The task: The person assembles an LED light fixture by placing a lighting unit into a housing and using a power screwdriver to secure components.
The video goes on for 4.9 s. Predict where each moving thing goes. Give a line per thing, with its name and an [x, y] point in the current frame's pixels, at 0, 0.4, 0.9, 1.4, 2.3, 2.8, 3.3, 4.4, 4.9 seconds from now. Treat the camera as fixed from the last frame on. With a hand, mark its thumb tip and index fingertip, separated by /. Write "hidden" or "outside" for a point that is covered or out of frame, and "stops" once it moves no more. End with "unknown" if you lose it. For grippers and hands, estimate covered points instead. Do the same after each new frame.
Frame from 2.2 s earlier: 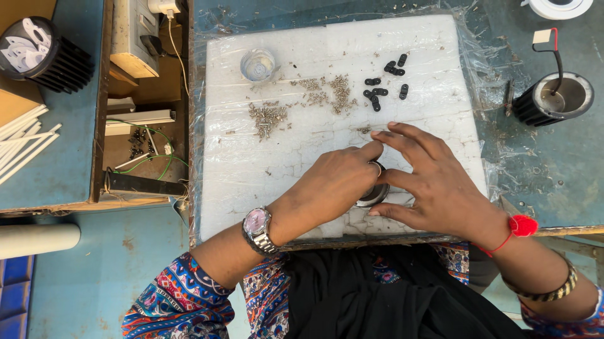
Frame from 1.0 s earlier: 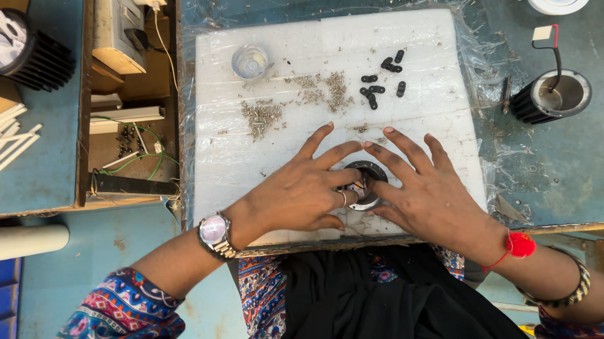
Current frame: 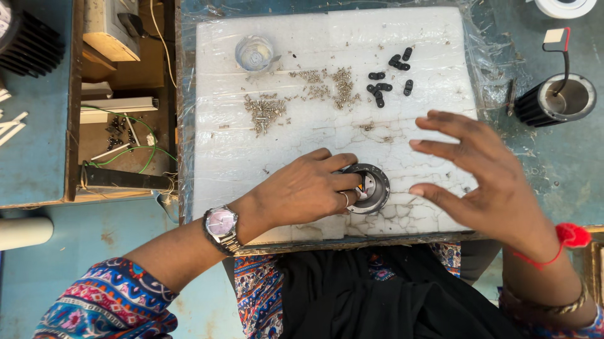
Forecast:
black round finned light housing with LED module: [366, 188] [363, 187] [364, 188] [366, 186] [365, 182] [368, 176] stops
green power screwdriver: hidden hidden outside outside [512, 132] [468, 167] [458, 168] [488, 128] [489, 147]
left hand: [340, 217]/[344, 201] [345, 207]/[354, 197] [345, 213]/[354, 198] [353, 220]/[353, 198] [358, 231]/[344, 198] [362, 216]/[343, 197] [360, 204]/[352, 192] [354, 210]/[354, 192] [353, 211]/[353, 194]
right hand: [412, 192]/[416, 146] [473, 1]/outside outside outside outside [586, 148]/[570, 168] [574, 148]/[555, 163] outside/[504, 96] [579, 181]/[484, 120]

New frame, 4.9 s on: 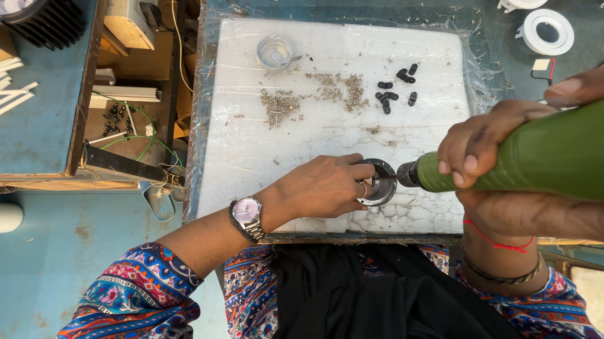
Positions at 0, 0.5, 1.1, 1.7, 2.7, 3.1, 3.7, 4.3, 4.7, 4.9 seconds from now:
black round finned light housing with LED module: [375, 183] [375, 184] [382, 168] [381, 166] [381, 162] [383, 163] [389, 178] [357, 171] [361, 176] [361, 177]
green power screwdriver: [519, 155] outside outside outside [541, 154] [540, 154] [585, 135] [543, 137] [520, 139] [503, 141]
left hand: [362, 212]/[364, 195] [362, 213]/[368, 197] [387, 205]/[373, 181] [372, 111]/[368, 108] [387, 191]/[366, 180] [391, 192]/[370, 180] [392, 201]/[405, 146] [372, 209]/[361, 171] [342, 212]/[355, 190] [347, 205]/[356, 192]
right hand: [600, 190]/[516, 131] outside outside outside outside outside outside unknown

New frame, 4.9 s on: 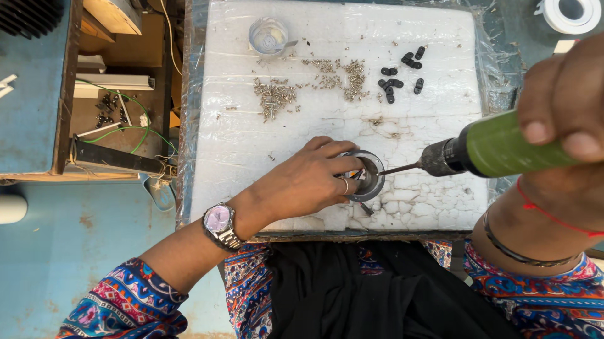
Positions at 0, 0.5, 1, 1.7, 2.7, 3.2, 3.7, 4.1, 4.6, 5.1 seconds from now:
green power screwdriver: [510, 144] [499, 151] [508, 142] [504, 174] [502, 166] [501, 166] [486, 108] [483, 105] [475, 116] [477, 122]
left hand: [345, 205]/[354, 192] [342, 202]/[349, 192] [343, 200]/[348, 191] [338, 205]/[348, 192] [337, 202]/[345, 189] [339, 204]/[349, 190] [364, 197]/[350, 140] [364, 197]/[350, 142] stops
right hand: outside/[603, 156] [568, 143]/[541, 152] outside/[526, 132] [545, 200]/[523, 202] [557, 159]/[498, 188] [581, 169]/[572, 172] [579, 160]/[461, 111] outside/[465, 77] [600, 185]/[458, 45] outside/[445, 121]

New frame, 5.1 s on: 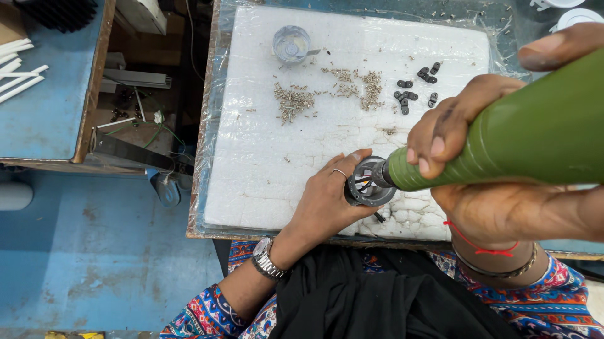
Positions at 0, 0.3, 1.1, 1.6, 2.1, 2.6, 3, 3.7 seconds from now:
black round finned light housing with LED module: [370, 182] [370, 182] [372, 182] [370, 184] [404, 187] [407, 210] [384, 217] [321, 161]
green power screwdriver: [505, 137] [507, 138] [502, 159] [574, 60] outside outside outside outside
left hand: [381, 203]/[368, 152] [381, 203]/[369, 152] [385, 200]/[367, 154] [378, 205]/[370, 177] [423, 223]/[420, 185] [420, 233]/[424, 205] [372, 210]/[385, 185] [381, 183]/[382, 139]
right hand: outside/[479, 133] outside/[490, 105] outside/[499, 92] outside [403, 199]/[398, 185] [402, 227]/[401, 204] [402, 229]/[413, 218] [338, 205]/[342, 210]

